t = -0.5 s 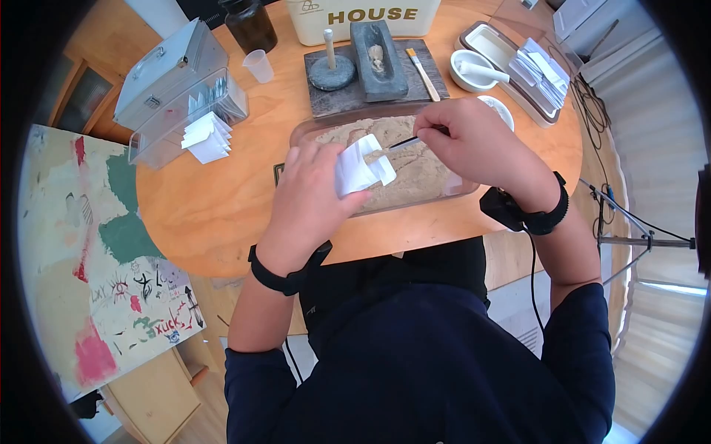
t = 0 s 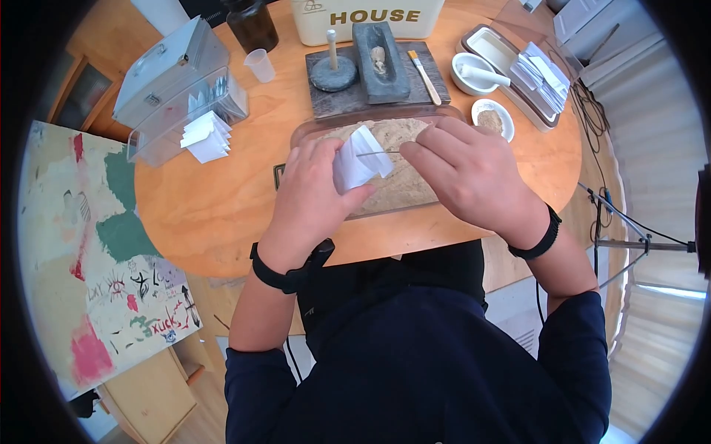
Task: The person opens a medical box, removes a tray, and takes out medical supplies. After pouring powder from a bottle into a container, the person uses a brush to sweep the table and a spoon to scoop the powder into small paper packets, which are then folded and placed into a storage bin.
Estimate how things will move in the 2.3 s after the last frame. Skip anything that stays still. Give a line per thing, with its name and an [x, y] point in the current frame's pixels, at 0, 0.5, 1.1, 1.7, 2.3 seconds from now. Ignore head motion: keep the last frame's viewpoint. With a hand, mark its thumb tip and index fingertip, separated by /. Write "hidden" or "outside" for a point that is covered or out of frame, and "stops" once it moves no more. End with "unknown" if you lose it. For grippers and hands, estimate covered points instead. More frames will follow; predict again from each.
small white paper packet: [360, 160] [348, 160] [382, 163] [390, 155] [391, 157]
thin metal spoon: [391, 153] [456, 166] [488, 170] stops
left hand: [363, 188]/[341, 146] [357, 185]/[335, 138] [385, 189]/[364, 143] [380, 156]/[371, 136] [368, 135]/[369, 133]
right hand: [430, 166]/[425, 157] [478, 168]/[477, 165] [437, 191]/[448, 172] [412, 156]/[408, 144] [406, 158]/[401, 144]

